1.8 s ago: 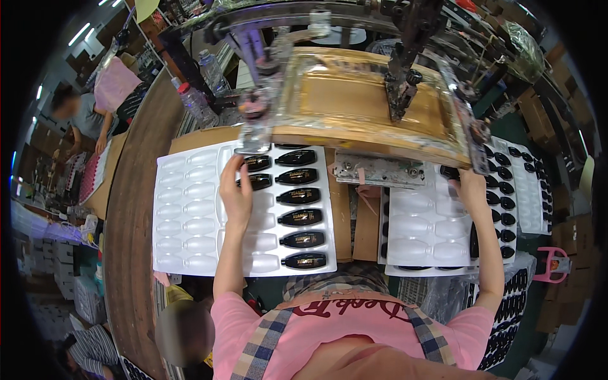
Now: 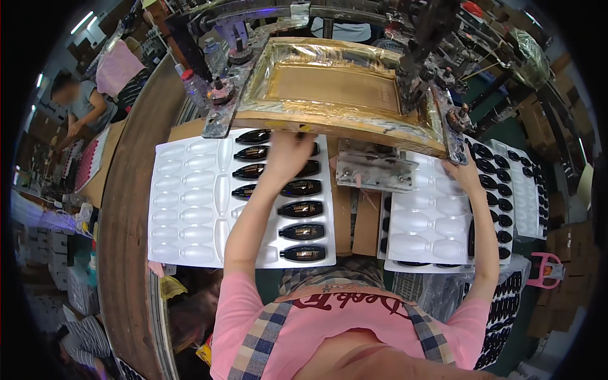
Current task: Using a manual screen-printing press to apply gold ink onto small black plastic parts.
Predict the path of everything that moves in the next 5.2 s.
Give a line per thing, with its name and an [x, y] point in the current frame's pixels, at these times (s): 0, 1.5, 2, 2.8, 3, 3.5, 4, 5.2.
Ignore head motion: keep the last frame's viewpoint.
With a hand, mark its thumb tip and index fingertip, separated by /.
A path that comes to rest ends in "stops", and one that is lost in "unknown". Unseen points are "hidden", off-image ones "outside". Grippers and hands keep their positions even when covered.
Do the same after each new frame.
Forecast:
black oval plastic part: hidden hidden hidden [245, 223] [246, 235] [256, 231] stops
black oval plastic part: hidden hidden [436, 161] hidden hidden hidden [378, 152] [254, 249]
left hand: [308, 134]/[307, 125] [231, 207]/[229, 193] [361, 106]/[361, 98] [216, 222]/[216, 213] [220, 227]/[222, 223] [231, 225]/[230, 231] [260, 174]/[259, 168] [228, 249]/[225, 242]
right hand: [446, 167]/[455, 143] [455, 145]/[460, 130] [431, 172]/[437, 150] [450, 174]/[451, 159] [458, 189]/[458, 172] [478, 220]/[480, 207] [477, 235]/[489, 222] [443, 169]/[457, 149]

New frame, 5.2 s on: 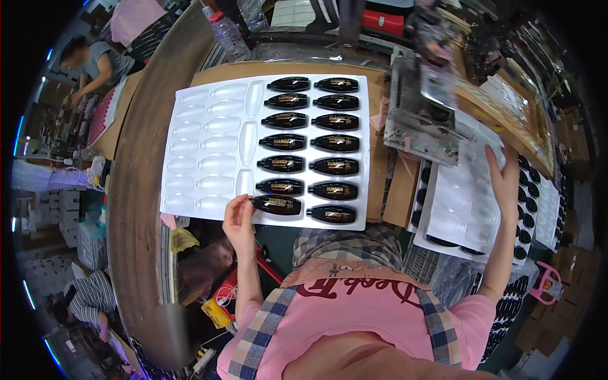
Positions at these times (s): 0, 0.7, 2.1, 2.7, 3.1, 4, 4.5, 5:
black oval plastic part: hidden [514, 182] hidden hidden [427, 116] [278, 95] [237, 141] [244, 147]
left hand: [248, 203]/[245, 195] [289, 134]/[293, 125] [223, 99]/[225, 106] [235, 111]/[227, 110] [329, 83]/[330, 70] [239, 95]/[234, 84] [220, 149]/[212, 150] [237, 167]/[225, 160]
right hand: [487, 151]/[502, 134] [512, 191]/[522, 180] [498, 156]/[503, 143] [516, 158]/[518, 146] [506, 149]/[515, 140] [430, 129]/[439, 111] [502, 157]/[512, 138] [506, 166]/[511, 147]

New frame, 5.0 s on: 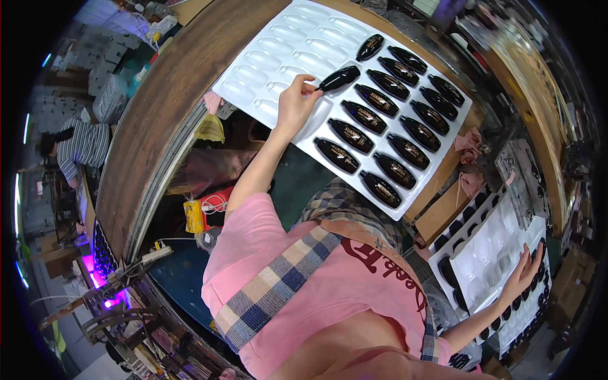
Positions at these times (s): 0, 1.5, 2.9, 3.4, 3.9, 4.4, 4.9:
black oval plastic part: [339, 80] [402, 87] [340, 76] [368, 70] stops
left hand: [320, 92]/[313, 79] [348, 98]/[354, 92] [317, 97]/[318, 88] [311, 101]/[314, 87] [278, 134]/[298, 108] [303, 108]/[322, 82] [490, 133]/[497, 127]
right hand: [529, 255]/[540, 244] [518, 278]/[528, 271] [495, 290]/[500, 280] [421, 221]/[425, 204] [424, 206]/[419, 192] [454, 274]/[465, 251] [483, 316]/[486, 321]

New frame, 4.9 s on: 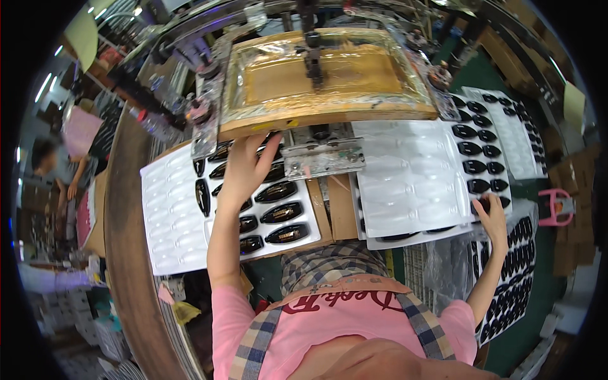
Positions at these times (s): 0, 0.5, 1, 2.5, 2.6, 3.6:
black oval plastic part: [320, 132] [320, 132] [189, 225] [208, 238] stops
black oval plastic part: [481, 205] [405, 129] [328, 127] [329, 131] [329, 131] [182, 158]
left hand: [275, 143]/[275, 130] [258, 79]/[260, 68] [177, 244]/[175, 239] [292, 88]/[295, 82] [289, 87]/[293, 81] [166, 164]/[166, 160]
right hand: [477, 203]/[487, 198] [401, 144]/[405, 117] [336, 144]/[341, 114] [400, 144]/[407, 115] [388, 141]/[395, 112] [462, 160]/[478, 153]

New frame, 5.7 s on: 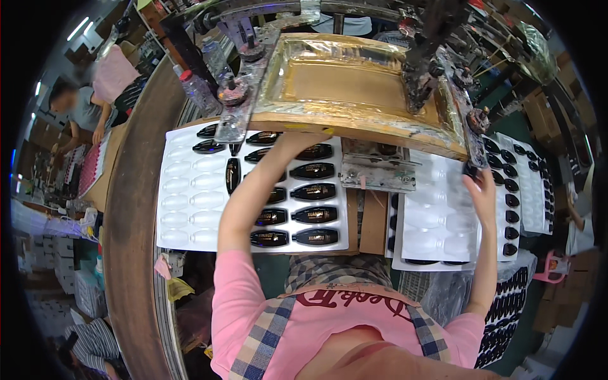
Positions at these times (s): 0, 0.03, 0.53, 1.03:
black oval plastic part: [387, 149] [387, 149] [255, 112] [211, 161]
black oval plastic part: [471, 171] [465, 169] [390, 149] hidden
left hand: [327, 121]/[328, 110] [344, 119]/[345, 109] [231, 101]/[232, 94] [191, 160]/[191, 160]
right hand: [467, 178]/[474, 163] [460, 176]/[467, 159] [388, 163]/[397, 141] [486, 173]/[501, 170]

